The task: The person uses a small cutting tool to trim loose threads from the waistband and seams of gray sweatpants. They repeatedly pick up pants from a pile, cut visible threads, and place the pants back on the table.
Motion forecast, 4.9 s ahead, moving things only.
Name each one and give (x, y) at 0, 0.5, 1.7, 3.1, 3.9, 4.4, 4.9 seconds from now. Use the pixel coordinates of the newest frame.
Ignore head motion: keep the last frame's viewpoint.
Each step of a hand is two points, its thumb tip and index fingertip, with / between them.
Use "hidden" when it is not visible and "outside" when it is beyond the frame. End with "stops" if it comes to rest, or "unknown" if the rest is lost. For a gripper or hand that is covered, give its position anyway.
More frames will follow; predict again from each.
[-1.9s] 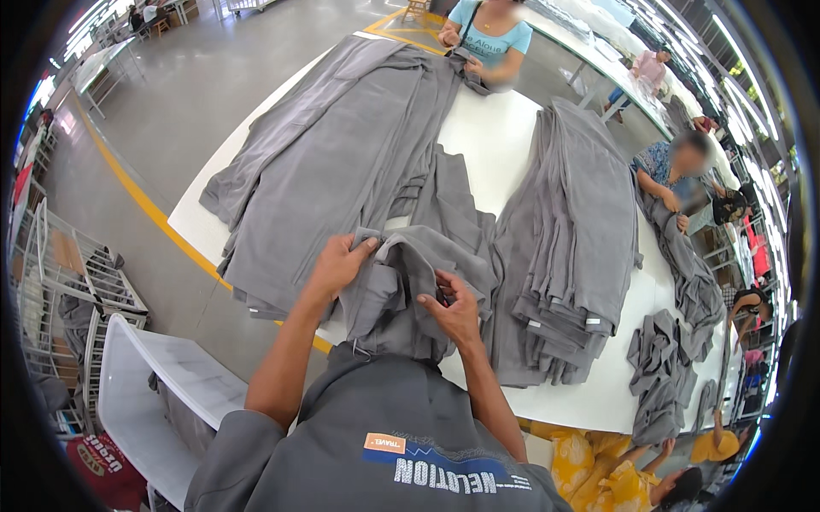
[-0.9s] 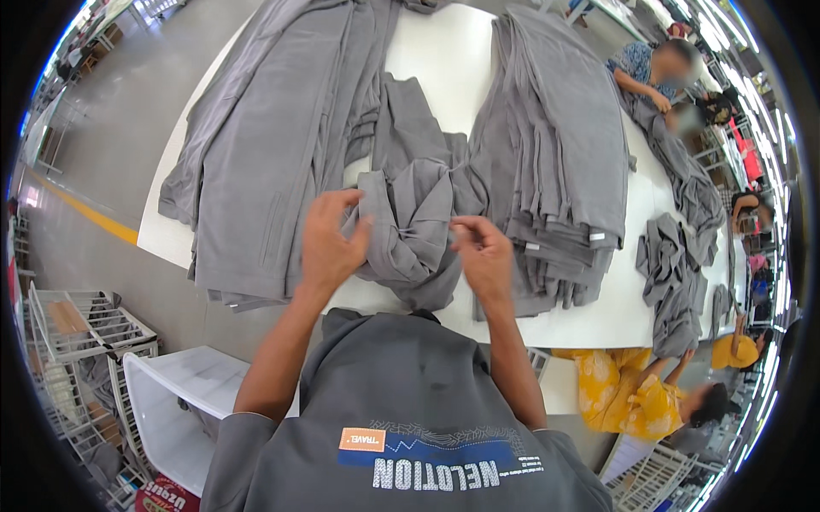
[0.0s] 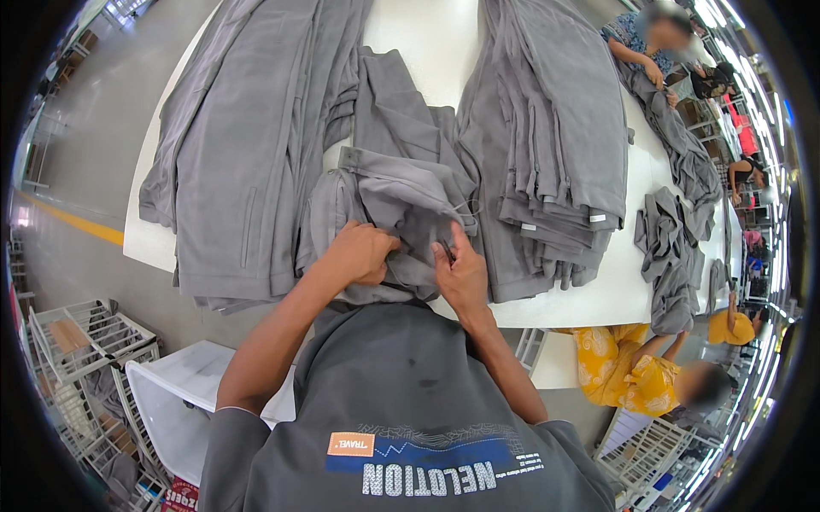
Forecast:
gray sweatpants: (395, 205) (399, 197) (407, 207) (420, 195) stops
small thread snips: (451, 253) (443, 250) (479, 256) (485, 267) (481, 278) (489, 273) (488, 273)
left hand: (376, 259)/(392, 245) (401, 244)/(398, 204) (403, 172)/(391, 171) (440, 251)/(439, 245) (427, 251)/(439, 237) (423, 252)/(439, 238) (419, 256)/(440, 243)
right hand: (434, 250)/(453, 222) (432, 252)/(450, 218) (460, 252)/(466, 256) (457, 250)/(468, 248) (448, 263)/(460, 247) (455, 256)/(462, 256) (463, 272)/(475, 246)

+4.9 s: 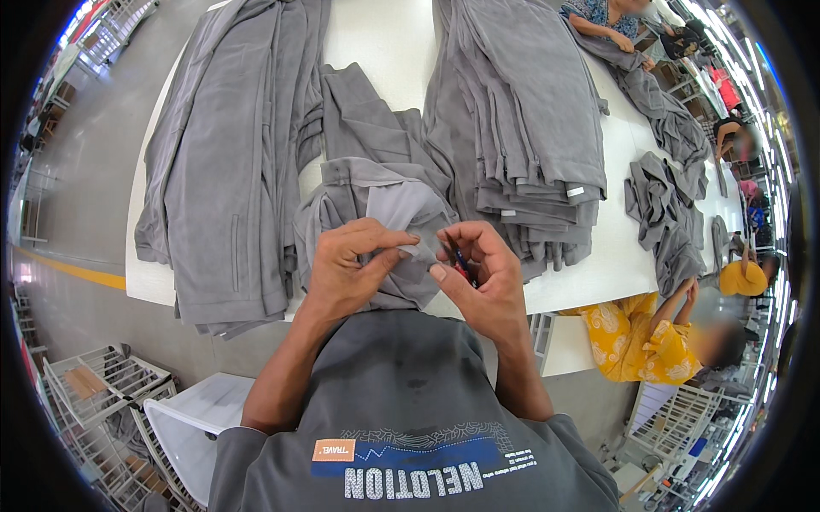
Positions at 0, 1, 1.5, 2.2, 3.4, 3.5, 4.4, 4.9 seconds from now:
small thread snips: (460, 261) (437, 268) (439, 263) (443, 281) (468, 267) (458, 266) (477, 226) (480, 230)
left hand: (393, 255)/(410, 239) (392, 255)/(406, 238) (393, 256)/(404, 239) (389, 265)/(413, 251) (341, 198)/(355, 204) (343, 198)/(355, 203) (360, 244)/(358, 232) (376, 236)/(366, 215)
right hand: (435, 264)/(443, 237) (425, 283)/(427, 253) (430, 279)/(431, 251) (427, 296)/(431, 266) (432, 267)/(440, 245) (421, 268)/(429, 248) (471, 194)/(462, 211) (474, 201)/(468, 219)

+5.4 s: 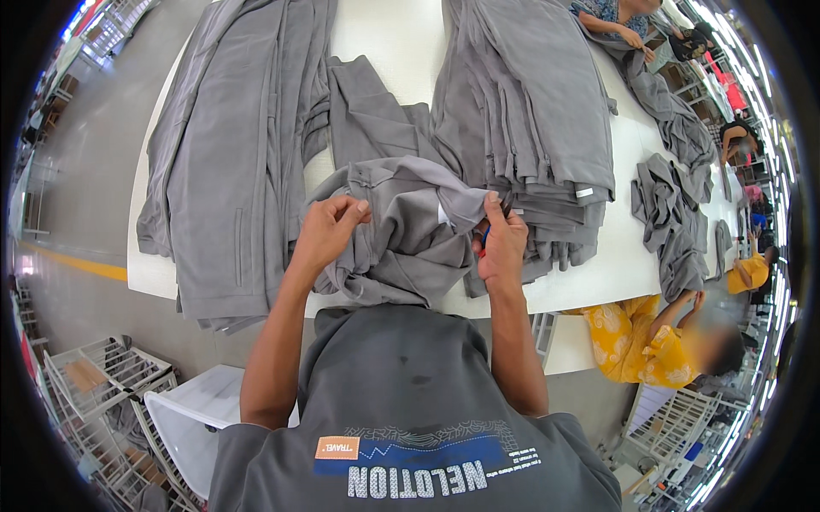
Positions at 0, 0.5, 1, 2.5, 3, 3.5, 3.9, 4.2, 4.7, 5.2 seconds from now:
gray sweatpants: (395, 207) (387, 210) (378, 194) (388, 202) (398, 202) (398, 202) (399, 204) (399, 207) (399, 208) (424, 220)
small thread snips: (487, 230) (474, 251) hidden (434, 219) (424, 247) (432, 236) (431, 241) (440, 252) (425, 256) (482, 224)
left hand: (365, 203)/(365, 214) (364, 269)/(363, 248) (352, 249)/(347, 245) (372, 257)/(370, 260) (378, 226)/(371, 244) (385, 235)/(383, 227) (383, 242)/(385, 218) (385, 241)/(381, 218) (383, 242)/(379, 223) (413, 185)/(400, 174)
right hand: (493, 191)/(484, 211) (448, 235)/(445, 228) (384, 227)/(376, 217) (398, 233)/(401, 226) (395, 247)/(405, 230) (403, 243)/(407, 237) (401, 246)/(404, 242) (409, 263)/(423, 246) (408, 261)/(415, 239) (465, 227)/(466, 199)

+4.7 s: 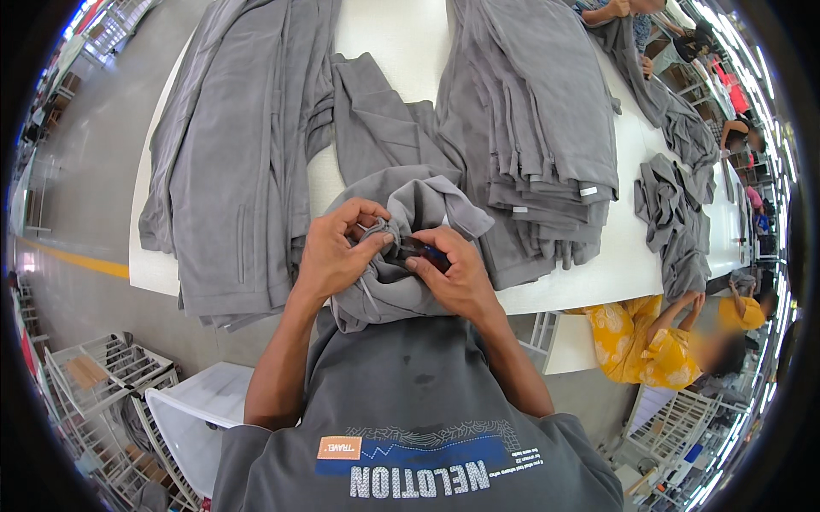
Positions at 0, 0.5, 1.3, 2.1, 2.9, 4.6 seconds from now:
gray sweatpants: (401, 205) (426, 216) (376, 191) (393, 196) stops
small thread snips: (427, 253) (484, 221) (411, 241) (416, 255) (419, 251) hidden
left hand: (385, 239)/(381, 220) (414, 182)/(402, 170) (349, 218)/(336, 203) (381, 243)/(365, 226) (386, 241)/(371, 225) (381, 243)/(384, 244)
right hand: (410, 258)/(417, 236) (467, 224)/(468, 196) (396, 251)/(404, 224) (398, 262)/(413, 241) (404, 256)/(415, 239) (419, 256)/(430, 233)

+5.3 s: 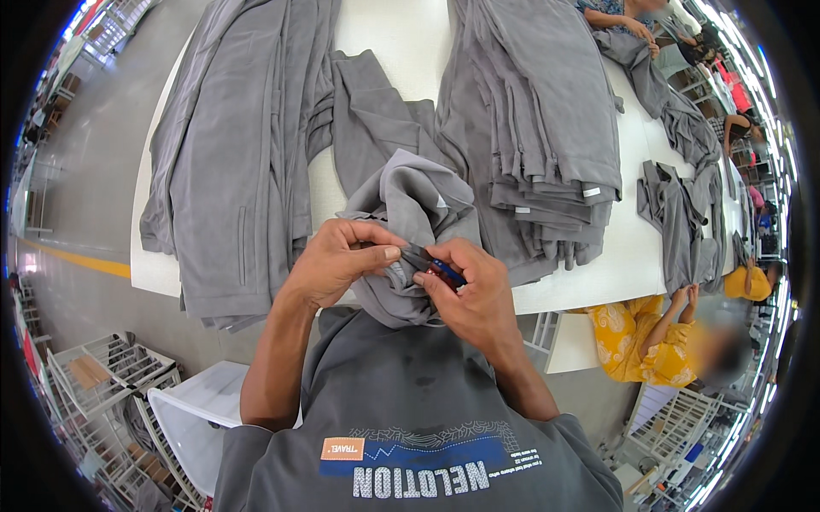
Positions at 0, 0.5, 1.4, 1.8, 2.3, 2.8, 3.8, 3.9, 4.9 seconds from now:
small thread snips: (436, 266) (434, 265) (447, 260) (461, 261) (436, 267) (431, 266) (450, 257) (451, 257) (447, 263)
left hand: (398, 251)/(401, 246) (398, 252)/(402, 245) (402, 251)/(407, 247) (402, 251)/(406, 246) (396, 251)/(402, 247) (400, 255)/(403, 250) (404, 262)/(406, 225) (406, 263)/(408, 222) (405, 252)/(405, 243)
right hand: (421, 277)/(435, 255) (421, 277)/(434, 254) (421, 255)/(427, 243) (430, 256)/(440, 244) (421, 277)/(437, 259) (416, 275)/(431, 259) (417, 250)/(423, 249) (420, 249)/(424, 248) (435, 269)/(445, 243)

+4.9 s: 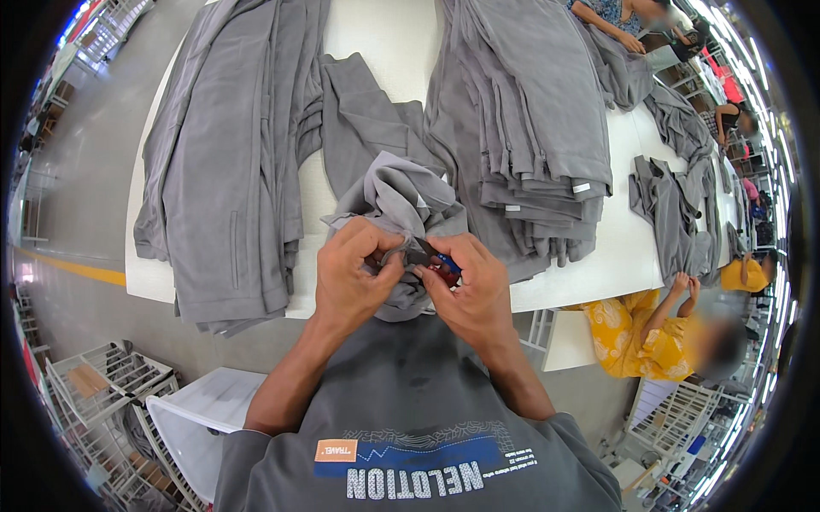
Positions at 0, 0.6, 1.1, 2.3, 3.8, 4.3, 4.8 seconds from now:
small thread snips: (436, 262) (439, 259) (449, 260) (436, 266) (431, 229) (415, 240) (424, 235)
left hand: (394, 253)/(393, 243) (394, 255)/(395, 249) (386, 246)/(385, 238) (381, 248)/(391, 228) (380, 225)/(378, 223) (380, 229)/(382, 216) (377, 233)/(379, 208)
right hand: (424, 268)/(433, 242) (427, 264)/(435, 239) (429, 264)/(440, 238) (417, 265)/(421, 245) (400, 225)/(405, 223) (392, 236)/(400, 224) (400, 228)/(407, 231)

